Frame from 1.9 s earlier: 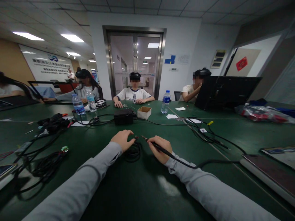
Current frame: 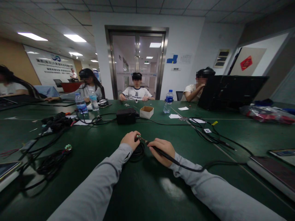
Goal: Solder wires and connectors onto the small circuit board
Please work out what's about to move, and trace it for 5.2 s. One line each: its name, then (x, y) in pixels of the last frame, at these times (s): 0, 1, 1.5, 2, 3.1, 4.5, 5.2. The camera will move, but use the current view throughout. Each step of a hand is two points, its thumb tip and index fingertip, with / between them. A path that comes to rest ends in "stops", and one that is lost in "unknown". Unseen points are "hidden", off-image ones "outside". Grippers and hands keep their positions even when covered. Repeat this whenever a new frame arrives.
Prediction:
coiled black cable with small circuit board: (136, 152) (136, 151) (136, 152) (136, 152) (136, 152) (136, 152) (131, 148)
left hand: (137, 141)/(140, 136) (138, 141)/(140, 137) (138, 140)/(140, 137) (138, 140)/(141, 137) (138, 140)/(141, 137) (138, 140)/(140, 137) (134, 155)/(137, 145)

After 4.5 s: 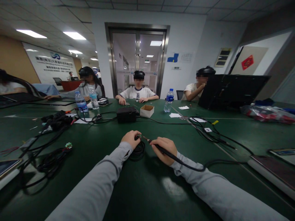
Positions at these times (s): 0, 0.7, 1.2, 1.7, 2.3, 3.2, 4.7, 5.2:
coiled black cable with small circuit board: (137, 150) (132, 147) (105, 141) (79, 136) stops
black and red wire bundle with green circuit board: (53, 160) (53, 160) hidden hidden (136, 139) stops
left hand: (139, 139)/(141, 136) (135, 153)/(137, 144) unknown

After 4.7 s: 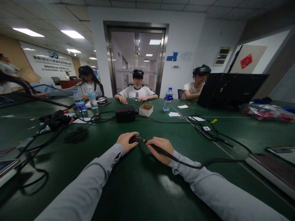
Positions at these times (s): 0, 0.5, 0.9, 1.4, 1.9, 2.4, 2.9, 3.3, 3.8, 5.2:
left hand: (137, 143)/(138, 134) (136, 143)/(138, 134) (136, 143)/(138, 134) (136, 143)/(138, 134) (137, 143)/(138, 134) (137, 143)/(139, 134) (137, 143)/(138, 134) (137, 143)/(138, 134) (137, 143)/(138, 134) (90, 134)/(86, 132)

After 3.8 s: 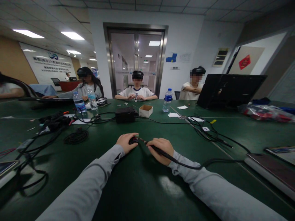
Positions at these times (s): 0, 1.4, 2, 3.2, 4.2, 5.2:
coiled black cable with small circuit board: (76, 137) (76, 132) (124, 137) (137, 149) (134, 149) (134, 150)
black and red wire bundle with green circuit board: (133, 141) hidden (55, 157) stops
left hand: (136, 144)/(138, 135) (90, 135)/(85, 133) (132, 150)/(133, 140) (141, 139)/(140, 137) (136, 140)/(139, 136) (137, 139)/(138, 136)

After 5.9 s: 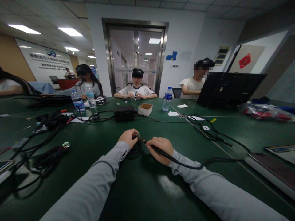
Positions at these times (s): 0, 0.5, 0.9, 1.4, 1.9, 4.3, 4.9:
coiled black cable with small circuit board: (133, 149) (133, 149) (133, 149) (133, 149) (133, 149) (77, 132) (77, 132)
black and red wire bundle with green circuit board: (50, 158) (50, 158) (50, 158) (50, 158) (50, 158) (85, 151) (134, 139)
left hand: (136, 138)/(138, 135) (136, 138)/(138, 135) (137, 138)/(138, 135) (136, 138)/(138, 136) (136, 138)/(138, 136) (87, 156)/(85, 144) (138, 145)/(134, 129)

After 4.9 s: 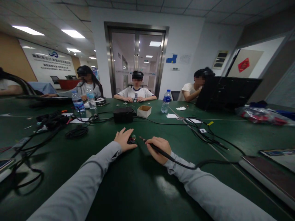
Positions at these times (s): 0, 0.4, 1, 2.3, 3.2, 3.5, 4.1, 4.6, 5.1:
left hand: (136, 146)/(133, 130) (134, 145)/(135, 134) stops

